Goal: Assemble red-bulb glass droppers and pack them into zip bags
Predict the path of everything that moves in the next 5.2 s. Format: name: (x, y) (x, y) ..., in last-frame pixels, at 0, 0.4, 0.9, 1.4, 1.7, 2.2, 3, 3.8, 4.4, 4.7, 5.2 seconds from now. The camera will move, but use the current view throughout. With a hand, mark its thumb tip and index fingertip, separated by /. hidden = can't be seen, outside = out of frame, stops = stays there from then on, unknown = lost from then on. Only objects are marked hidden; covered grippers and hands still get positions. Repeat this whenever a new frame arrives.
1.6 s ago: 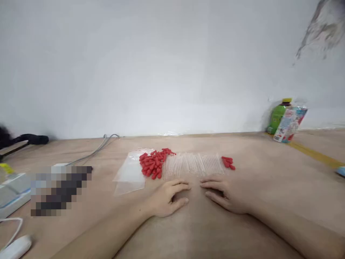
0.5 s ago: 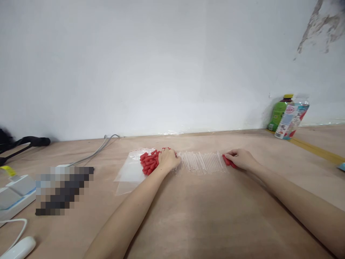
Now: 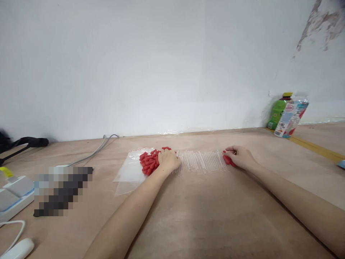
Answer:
red rubber bulb: (225, 153) (227, 150) (208, 157) (199, 173) (200, 174) (200, 172) (200, 171) (200, 176) (200, 170) stops
clear glass dropper tube: hidden (178, 143) (184, 164) (188, 171) (189, 171) (190, 172) (190, 172) (190, 175) (190, 171) (190, 172) (190, 174)
left hand: (177, 157)/(173, 158) (174, 148)/(174, 147) (178, 170)/(185, 166) (184, 172)/(189, 172) (184, 173)/(190, 171) (186, 175)/(190, 172) (184, 175)/(189, 170) (186, 180)/(192, 174) (186, 175)/(191, 170) (186, 177)/(191, 171) (188, 177)/(192, 172)
right hand: (227, 152)/(226, 151) (231, 150)/(226, 150) (211, 160)/(205, 153) (199, 177)/(193, 168) (197, 177)/(193, 177) (198, 174)/(195, 177) (198, 173)/(194, 173) (199, 178)/(195, 179) (197, 172)/(193, 170) (198, 173)/(195, 174) (197, 175)/(193, 175)

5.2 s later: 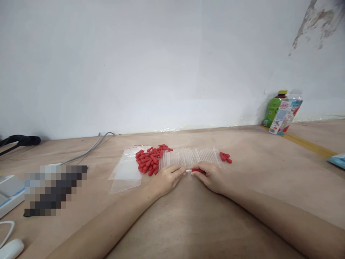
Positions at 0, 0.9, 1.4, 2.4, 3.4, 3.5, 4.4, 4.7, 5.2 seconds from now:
red rubber bulb: (196, 170) (199, 171) (199, 170) (229, 146) hidden hidden hidden (238, 150) (238, 150)
red rubber bulb: (227, 156) (227, 156) (227, 156) (227, 156) (228, 149) (228, 149) (225, 145) (209, 157) (203, 168)
clear glass dropper tube: (187, 171) (187, 172) (188, 171) (232, 158) hidden hidden (241, 162) stops
clear glass dropper tube: hidden hidden hidden hidden hidden hidden (182, 150) (184, 157) (190, 169)
left hand: (184, 175)/(188, 170) (181, 174)/(184, 173) (182, 173)/(186, 173) (179, 171)/(183, 168) (179, 171)/(182, 169) (178, 169)/(181, 168) (182, 153)/(182, 156) (175, 162)/(178, 159) (177, 171)/(186, 167)
right hand: (194, 172)/(190, 172) (198, 173)/(194, 175) (196, 173)/(192, 173) (223, 145)/(225, 146) (223, 153)/(225, 160) (225, 152)/(226, 159) (224, 145)/(221, 150) (209, 159)/(206, 157) (201, 172)/(196, 171)

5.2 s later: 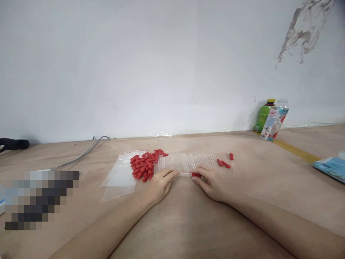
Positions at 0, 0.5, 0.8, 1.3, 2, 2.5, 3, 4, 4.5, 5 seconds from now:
red rubber bulb: (196, 175) (196, 175) (195, 176) (196, 184) (196, 181) (195, 175) (228, 140) (223, 155) stops
clear glass dropper tube: (184, 175) (184, 175) (185, 176) (185, 183) (185, 181) (185, 177) (231, 148) (232, 165) hidden hidden
left hand: (171, 177)/(181, 173) (172, 179)/(182, 172) (173, 179)/(184, 174) (172, 182)/(182, 180) (179, 183)/(184, 180) (181, 182)/(186, 178) (179, 182)/(182, 176) (178, 182)/(181, 182) (178, 182)/(181, 182) (176, 159)/(175, 158)
right hand: (196, 178)/(191, 177) (195, 177)/(193, 178) (194, 178)/(193, 180) (194, 185)/(191, 188) (194, 183)/(192, 186) (192, 179)/(187, 176) (229, 141)/(230, 136) (228, 157)/(226, 156) (224, 158)/(230, 162) (225, 164)/(232, 166)

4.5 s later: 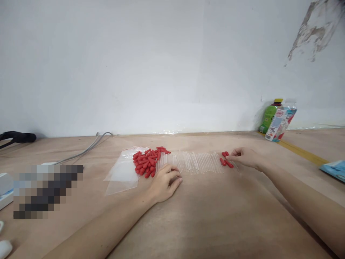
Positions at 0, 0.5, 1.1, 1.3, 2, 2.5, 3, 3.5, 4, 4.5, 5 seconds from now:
red rubber bulb: (230, 164) (230, 164) (230, 165) (229, 165) (200, 173) (197, 177) (197, 180) (198, 184) (198, 182) (197, 184) (198, 180)
clear glass dropper tube: hidden hidden (185, 160) (185, 161) (185, 179) (183, 177) (186, 180) (187, 183) (187, 182) (187, 185) (187, 181)
left hand: (180, 179)/(183, 179) (179, 157)/(177, 155) (188, 154)/(184, 153) (187, 155)/(184, 154) (188, 185)/(180, 181) (177, 179)/(177, 182) (180, 182)/(183, 182) (180, 183)/(186, 186) (182, 185)/(186, 183) (182, 187)/(186, 185) (183, 185)/(188, 182)
right hand: (227, 158)/(233, 161) (228, 163)/(235, 166) (227, 164)/(230, 166) (226, 164)/(230, 167) (199, 177)/(196, 175) (198, 181)/(190, 179) (198, 182)/(189, 180) (197, 185)/(192, 185) (197, 183)/(192, 183) (197, 188)/(193, 187) (195, 185)/(190, 183)

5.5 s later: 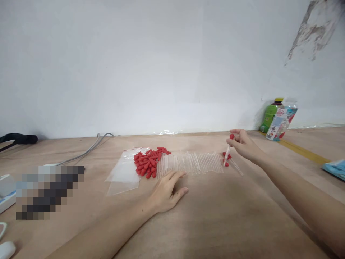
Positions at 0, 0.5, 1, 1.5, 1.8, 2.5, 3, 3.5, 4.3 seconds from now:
red rubber bulb: (232, 137) (232, 151) (233, 152) (235, 153) stops
red rubber bulb: (226, 163) (226, 163) (225, 163) (213, 155) (198, 183) (201, 180) (202, 178) (201, 179) (202, 185)
clear glass dropper tube: (227, 153) (238, 164) (239, 165) (241, 166) stops
clear glass dropper tube: hidden hidden hidden hidden hidden hidden (179, 147) (188, 181) (190, 186)
left hand: (185, 189)/(188, 175) (184, 190)/(188, 177) (185, 189)/(188, 180) (179, 155)/(177, 155) (185, 150)/(176, 150) (186, 151)/(177, 149) (180, 144)/(181, 146) (182, 183)/(186, 183) (184, 188)/(186, 194)
right hand: (228, 139)/(229, 131) (224, 152)/(227, 151) (224, 163)/(236, 164) (217, 160)/(223, 162) (200, 190)/(204, 190) (199, 184)/(199, 179) (202, 180)/(196, 181) (201, 182)/(197, 183) (201, 188)/(197, 190)

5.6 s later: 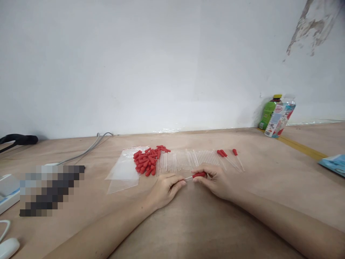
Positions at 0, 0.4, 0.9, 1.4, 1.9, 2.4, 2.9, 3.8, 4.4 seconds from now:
red rubber bulb: (199, 175) (227, 135) (230, 148) (228, 150) (226, 152) stops
red rubber bulb: hidden hidden hidden hidden hidden (161, 139) (178, 173) (180, 175) (180, 181)
clear glass dropper tube: (188, 178) (228, 152) (235, 161) stops
clear glass dropper tube: hidden hidden hidden hidden (208, 153) (191, 173) (191, 173) (191, 176) (191, 181)
left hand: (184, 182)/(187, 184) (183, 183)/(186, 177) (184, 185)/(186, 185) (183, 181)/(184, 182) (159, 145)/(164, 143) (162, 142)/(164, 142) (181, 177)/(176, 176) (183, 179)/(184, 175) (183, 181)/(185, 184)
right hand: (195, 180)/(192, 176) (225, 137)/(225, 131) (224, 149)/(227, 149) (221, 158)/(222, 162) (213, 157)/(215, 162) (202, 176)/(195, 176) (200, 176)/(193, 176) (198, 179)/(192, 178) (197, 181)/(191, 183)

